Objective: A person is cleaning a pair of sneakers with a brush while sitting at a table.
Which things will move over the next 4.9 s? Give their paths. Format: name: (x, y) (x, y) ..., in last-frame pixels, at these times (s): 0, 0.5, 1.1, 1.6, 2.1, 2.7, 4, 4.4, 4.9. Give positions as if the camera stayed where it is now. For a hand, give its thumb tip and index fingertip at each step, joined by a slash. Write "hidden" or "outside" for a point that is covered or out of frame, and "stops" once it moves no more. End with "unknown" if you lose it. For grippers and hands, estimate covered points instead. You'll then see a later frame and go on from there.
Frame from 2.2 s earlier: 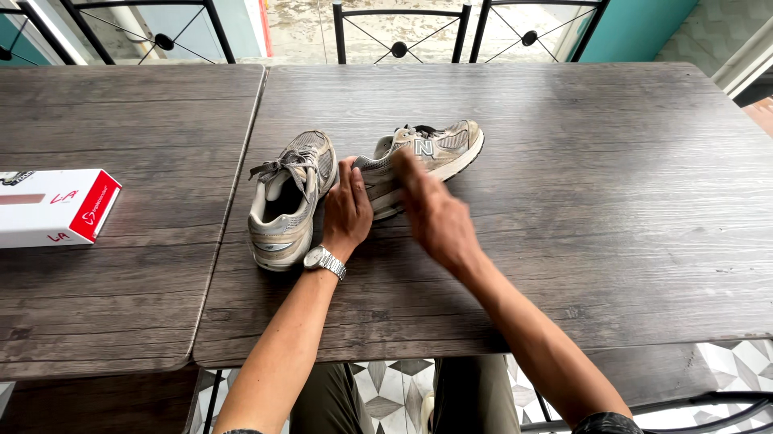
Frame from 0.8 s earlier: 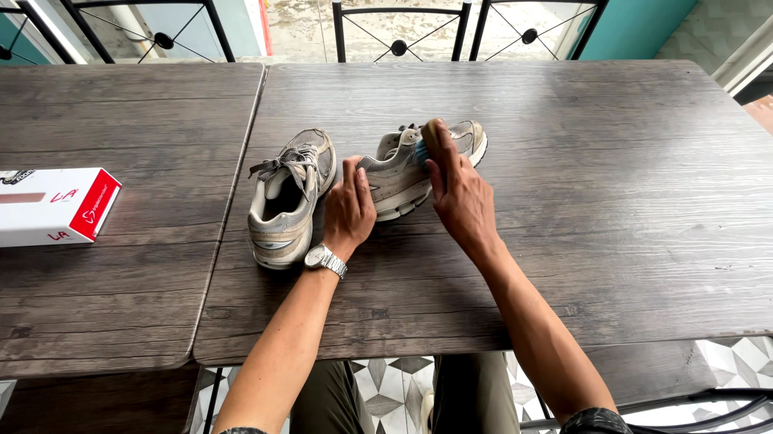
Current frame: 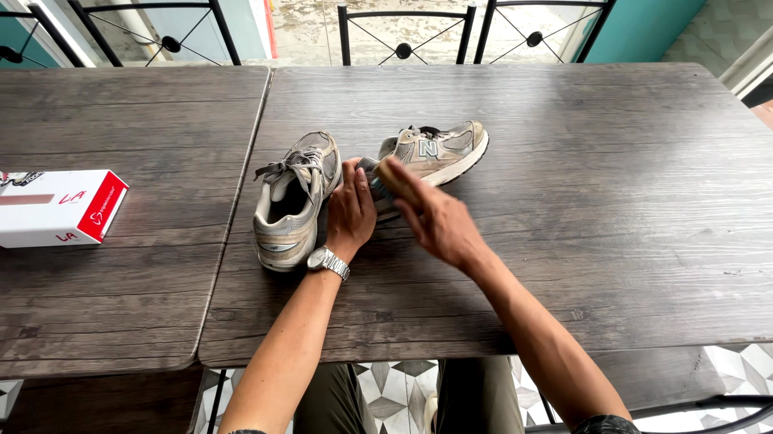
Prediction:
grey and beige sneaker: (420, 164) (422, 163) (412, 171) (407, 174) (408, 173) (416, 167) (421, 158) stops
wooden brush with blue bristles: (390, 176) (400, 177) (429, 156) (418, 159) (422, 156) (454, 148) (402, 170) (392, 176) (396, 173)
right hand: (390, 205)/(385, 158) (396, 202)/(397, 154) (425, 180)/(433, 137) (422, 187)/(427, 145) (418, 183)/(424, 138) (449, 167)/(466, 127) (400, 197)/(400, 149) (384, 203)/(387, 156) (390, 201)/(393, 153)

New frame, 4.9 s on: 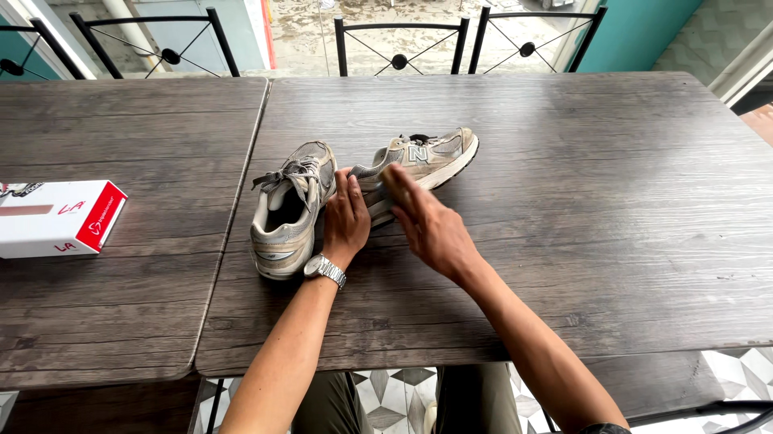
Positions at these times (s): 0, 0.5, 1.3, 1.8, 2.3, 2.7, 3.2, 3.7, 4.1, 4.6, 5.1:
grey and beige sneaker: (414, 168) (415, 168) (409, 175) (410, 176) (411, 176) (401, 181) (407, 177) (403, 186) stops
wooden brush with blue bristles: (391, 183) (395, 181) (450, 156) (455, 155) (453, 156) (416, 169) (432, 161) (445, 164) (416, 168) (441, 163) (460, 162)
left hand: (353, 181)/(360, 174) (353, 179)/(361, 174) (355, 181)/(362, 175) (357, 180)/(363, 172) (357, 180)/(363, 174) (355, 181)/(362, 176) (355, 181)/(361, 174) (368, 180)/(344, 161) (369, 172)/(362, 182) stops
right hand: (386, 211)/(388, 164) (389, 208)/(391, 159) (446, 177)/(461, 138) (449, 176)/(466, 133) (446, 176)/(462, 135) (415, 195)/(418, 152) (428, 182)/(435, 140) (442, 181)/(448, 143) (415, 193)/(419, 149) (441, 180)/(445, 140) (458, 175)/(466, 142)

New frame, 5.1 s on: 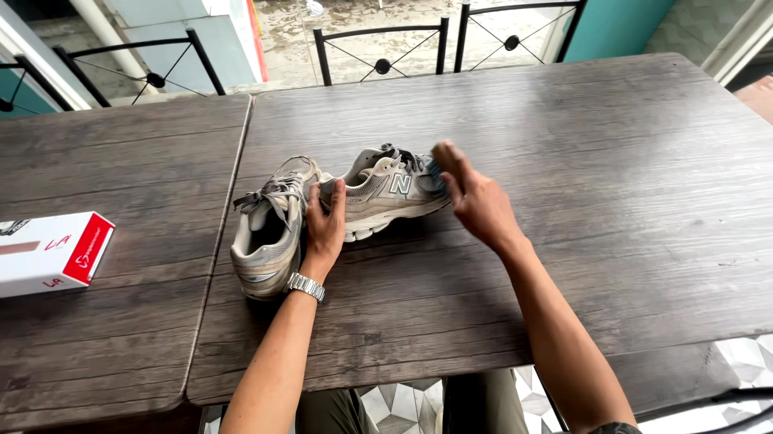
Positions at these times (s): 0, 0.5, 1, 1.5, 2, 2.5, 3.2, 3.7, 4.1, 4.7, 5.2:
wooden brush with blue bristles: (441, 164) (471, 152) (460, 153) (459, 153) (464, 157) (454, 155) (417, 167) (406, 171) (445, 159) (428, 164) (441, 161)
left hand: (346, 180)/(342, 191) (340, 182)/(338, 191) (330, 177)/(333, 186) (327, 180)/(331, 189) (329, 182)/(337, 190) (324, 182)/(332, 182) stops
right hand: (440, 178)/(445, 143) (466, 167)/(477, 132) (455, 173)/(473, 133) (457, 174)/(470, 139) (459, 170)/(473, 134) (449, 173)/(460, 132) (408, 189)/(410, 141) (400, 198)/(401, 149) (434, 178)/(451, 135) (421, 188)/(428, 144) (428, 180)/(446, 140)

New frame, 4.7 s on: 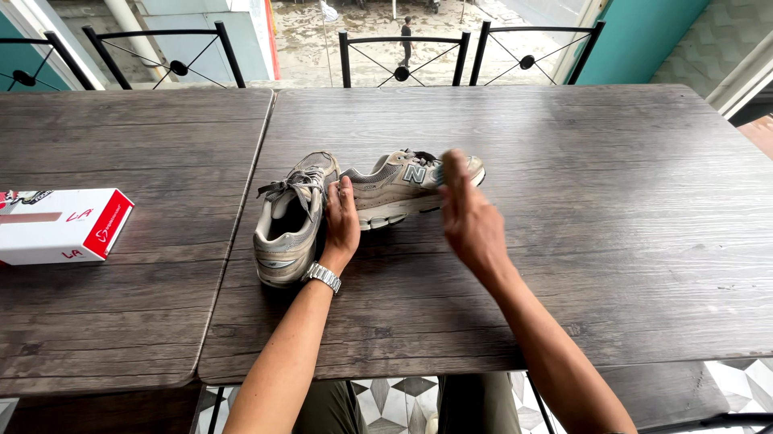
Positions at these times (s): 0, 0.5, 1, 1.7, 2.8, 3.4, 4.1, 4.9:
wooden brush with blue bristles: (451, 171) (463, 169) (471, 168) (417, 181) (463, 169) (471, 169) (397, 194) (370, 207)
right hand: (442, 193)/(453, 151) (449, 186)/(469, 149) (458, 184)/(480, 146) (414, 209)/(419, 162) (451, 188)/(473, 149) (458, 186)/(477, 147) (396, 219)/(389, 175) (371, 234)/(364, 184)

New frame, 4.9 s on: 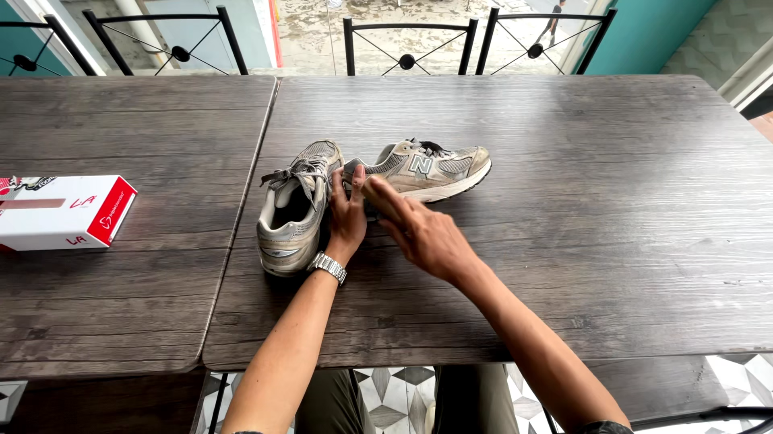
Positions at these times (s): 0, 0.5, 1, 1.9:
grey and beige sneaker: (415, 176) (413, 179) (413, 176) (430, 187)
wooden brush with blue bristles: (377, 197) (411, 179) (463, 171) (467, 158)
left hand: (360, 167)/(362, 172) (361, 169)/(356, 163) (415, 192)/(372, 164) (389, 177)/(423, 137)
right hand: (377, 223)/(370, 173) (407, 201)/(409, 153) (455, 177)/(472, 165) (457, 175)/(486, 142)

